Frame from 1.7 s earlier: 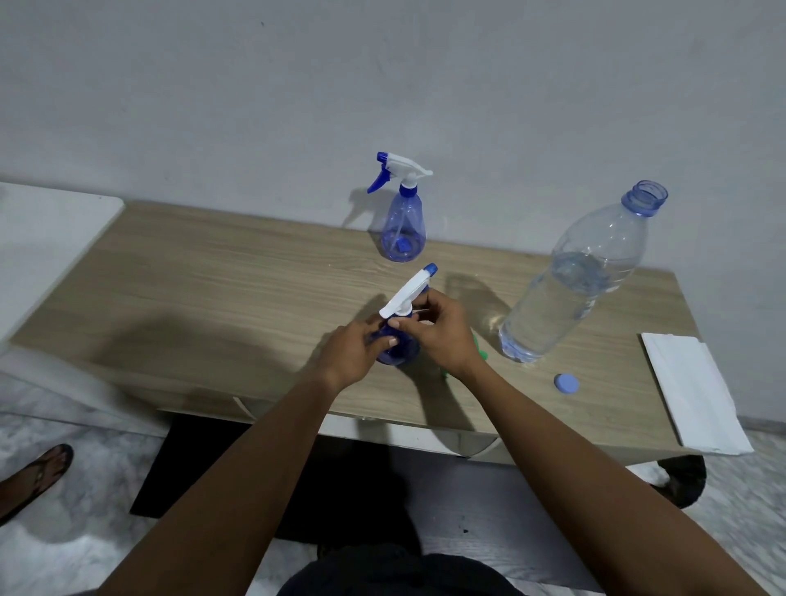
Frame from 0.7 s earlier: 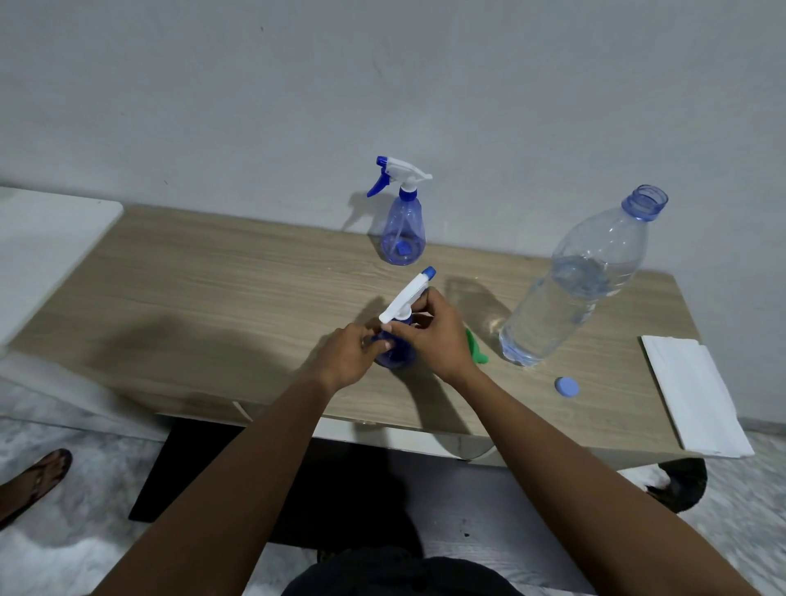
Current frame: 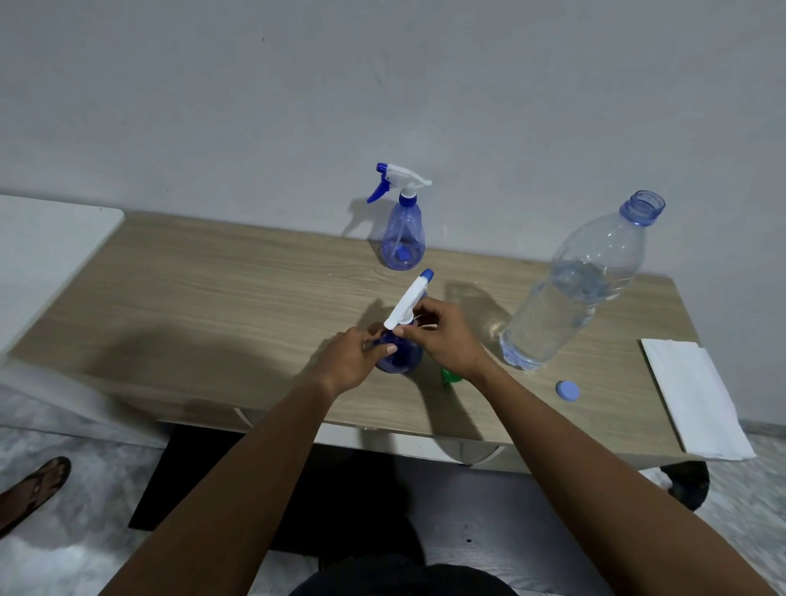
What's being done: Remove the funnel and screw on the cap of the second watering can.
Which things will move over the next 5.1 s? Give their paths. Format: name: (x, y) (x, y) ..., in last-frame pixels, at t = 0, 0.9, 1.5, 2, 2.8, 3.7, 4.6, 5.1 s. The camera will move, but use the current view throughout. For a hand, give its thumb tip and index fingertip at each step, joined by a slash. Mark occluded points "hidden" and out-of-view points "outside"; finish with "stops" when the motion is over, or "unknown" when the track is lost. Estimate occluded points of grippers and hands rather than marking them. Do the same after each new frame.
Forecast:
round blue spray bottle with white trigger head: (400, 342) (399, 354) (399, 381) (395, 370) (390, 377) (438, 269) (455, 237) (470, 232)
left hand: (397, 343)/(393, 336) (394, 357)/(392, 351) (397, 382)/(397, 371) (394, 371)/(395, 374) (391, 378)/(389, 384) (421, 304)/(429, 276) (438, 275)/(443, 255) (495, 280)/(483, 254)
right hand: (394, 331)/(399, 321) (396, 336)/(395, 323) (389, 339)/(395, 327) (384, 325)/(388, 330) (381, 332)/(387, 340) (442, 266)/(443, 251) (461, 245)/(478, 228) (527, 353)/(525, 340)

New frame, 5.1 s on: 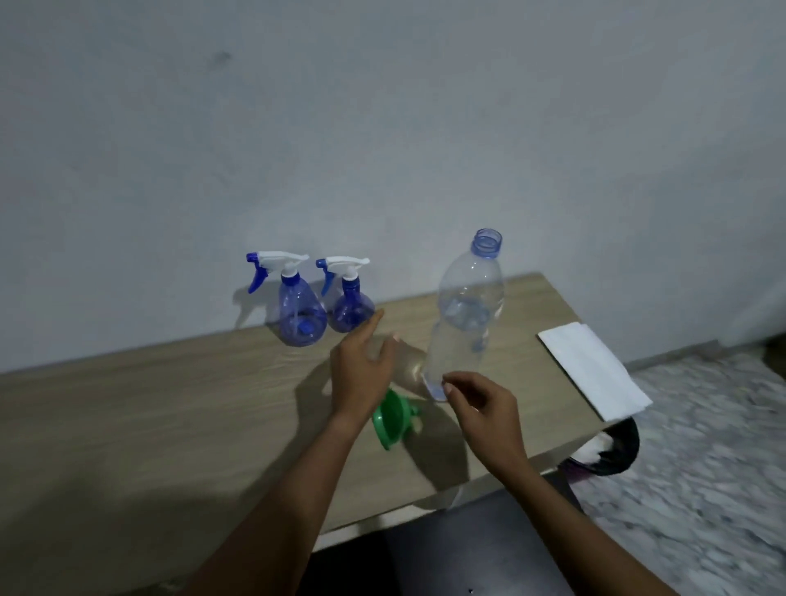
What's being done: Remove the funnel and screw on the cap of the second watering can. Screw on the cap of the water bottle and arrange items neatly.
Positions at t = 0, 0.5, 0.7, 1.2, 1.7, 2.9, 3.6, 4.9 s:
large clear plastic water bottle: (464, 320) (473, 316) (476, 319) (495, 330) (490, 328) (487, 324) (491, 327) (477, 320)
light blue bottle cap: (500, 403) (500, 401) (503, 371) (508, 218) (497, 240) (494, 238) (502, 240) (481, 241)
left hand: (397, 334)/(379, 311) (497, 326)/(447, 287) (501, 327)/(446, 288) (512, 295)/(452, 253) (503, 299)/(453, 260) (487, 297)/(458, 258) (492, 298)/(461, 259) (439, 392)/(407, 358)
right hand: (449, 392)/(443, 380) (489, 412)/(486, 392) (496, 377)/(490, 372) (504, 229)/(489, 208) (494, 246)/(473, 230) (481, 251)/(482, 241) (485, 256)/(490, 241) (458, 356)/(467, 307)

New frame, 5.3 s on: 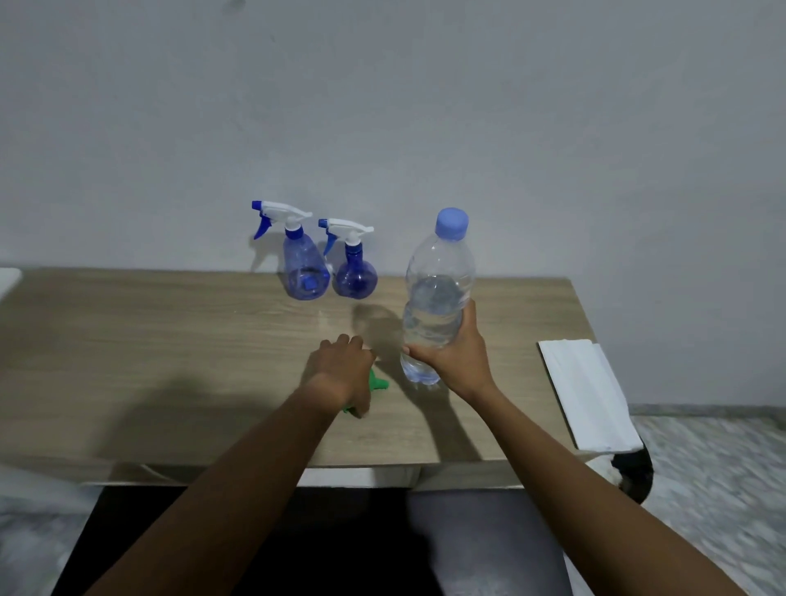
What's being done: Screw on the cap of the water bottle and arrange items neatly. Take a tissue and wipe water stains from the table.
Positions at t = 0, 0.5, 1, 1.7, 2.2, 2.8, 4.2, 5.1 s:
large clear plastic water bottle: (436, 301) (438, 296) (461, 225) (459, 217) stops
light blue bottle cap: (452, 222) (455, 218) (475, 147) (475, 141) stops
green funnel: (372, 383) (364, 339) (402, 293) (406, 284) stops
white tissue sheet: (588, 394) (588, 394) (588, 394) (588, 394) (588, 394) (588, 394) (567, 385) (588, 380)
left hand: (362, 412)/(369, 357) (370, 362)/(361, 332) (409, 306)/(391, 298) (415, 289)/(398, 283) (421, 301)/(405, 281) (458, 333)/(442, 302) (580, 416)/(569, 380) (600, 421)/(593, 387)
right hand: (407, 347)/(441, 305) (411, 338)/(447, 299) (433, 267)/(465, 235) (432, 265)/(466, 225) (432, 270)/(476, 228) (496, 309)/(518, 277) (619, 401)/(632, 404) (649, 371)/(637, 373)

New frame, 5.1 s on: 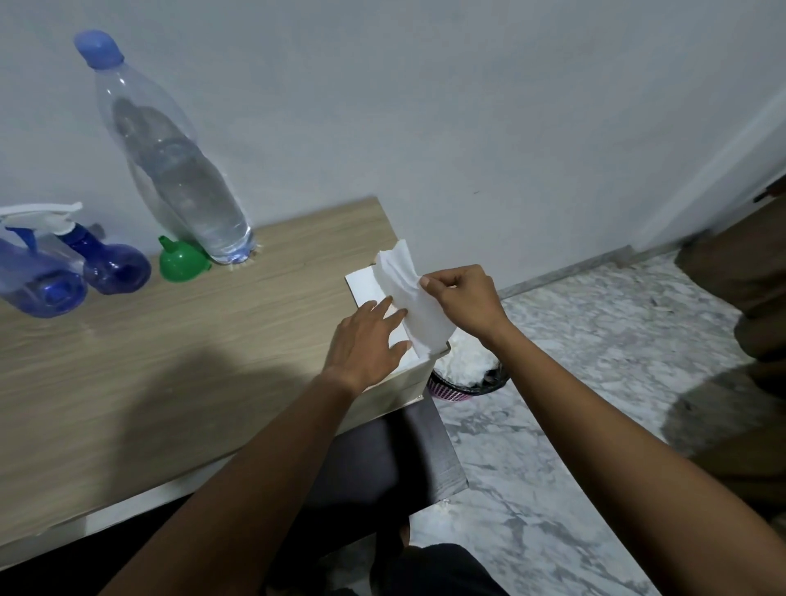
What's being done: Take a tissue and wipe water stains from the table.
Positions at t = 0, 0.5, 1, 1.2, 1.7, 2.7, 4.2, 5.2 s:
white tissue sheet: (413, 295) (427, 279) (432, 260) (388, 272) (186, 350) (80, 363) (187, 356) (199, 361)
left hand: (407, 339)/(401, 306) (404, 340)/(393, 309) (404, 342)/(396, 307) (358, 343)/(351, 317) (96, 417)/(81, 388) (5, 462)/outside (132, 464)/(106, 394) (147, 462)/(107, 400)
right hand: (426, 277)/(420, 282) (447, 238)/(440, 245) (431, 234)/(428, 224) (378, 255)/(373, 250) (136, 340)/(115, 340) outside (143, 411)/(142, 382) (169, 380)/(163, 376)

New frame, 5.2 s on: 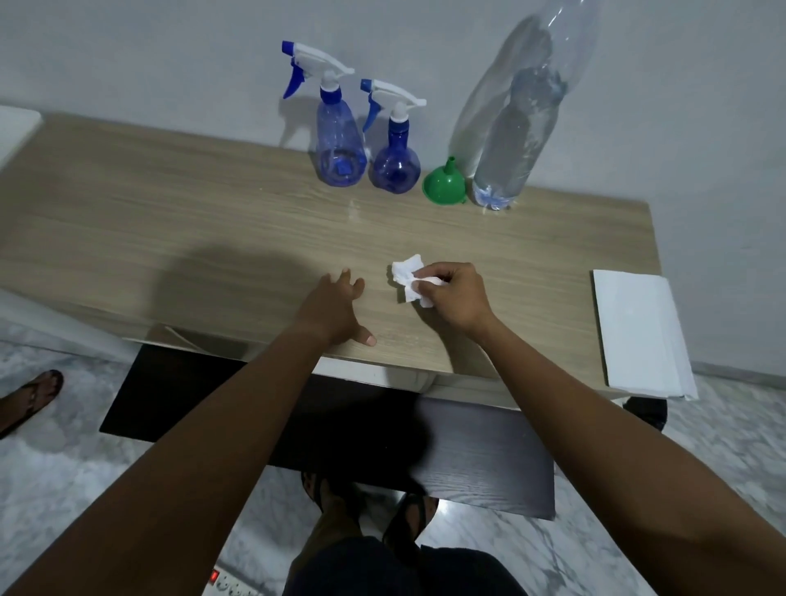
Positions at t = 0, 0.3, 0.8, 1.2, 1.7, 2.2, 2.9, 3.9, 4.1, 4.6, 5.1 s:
white tissue sheet: (414, 279) (423, 274) (429, 293) (483, 239) (409, 214) (298, 193) (271, 282) (301, 288) (347, 253) (360, 217) (383, 261)
left hand: (373, 342)/(357, 275) (373, 343)/(357, 276) (386, 359)/(378, 283) (393, 331)/(379, 268) (362, 296)/(354, 249) (275, 307)/(268, 245) (242, 335)/(246, 253) (268, 338)/(276, 263) (290, 311)/(294, 252) (309, 302)/(322, 237) (329, 297)/(333, 243)
right hand: (418, 286)/(414, 280) (431, 304)/(418, 287) (422, 337)/(419, 303) (457, 268)/(468, 241) (390, 244)/(398, 220) (284, 230)/(290, 206) (271, 324)/(268, 301) (306, 310)/(302, 304) (353, 268)/(342, 275) (365, 237)/(362, 232) (383, 266)/(376, 263)

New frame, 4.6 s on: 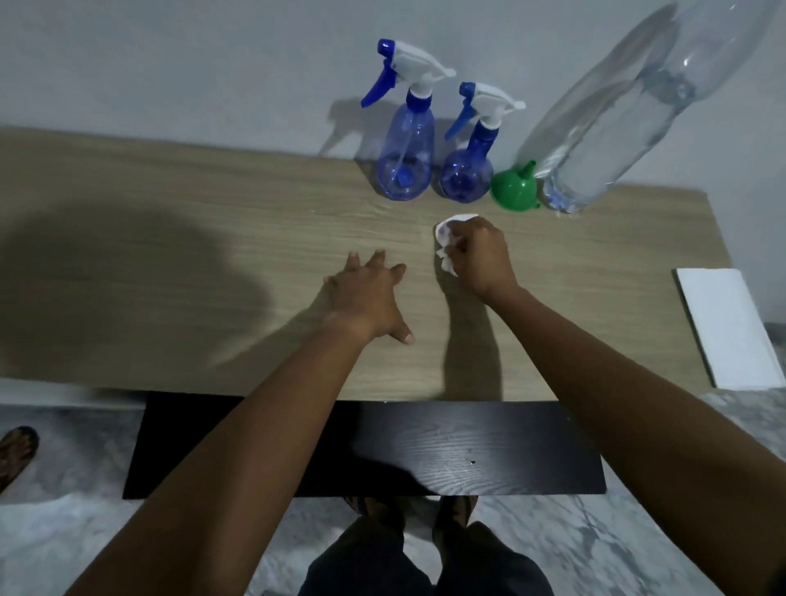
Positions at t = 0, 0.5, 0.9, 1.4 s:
white tissue sheet: (451, 240) (484, 288) (736, 295) outside
left hand: (410, 343)/(402, 264) (434, 336)/(418, 271) (661, 359)/(648, 305) outside/(749, 287)
right hand: (458, 262)/(455, 256) (487, 293)/(474, 290) (759, 288)/(744, 283) outside

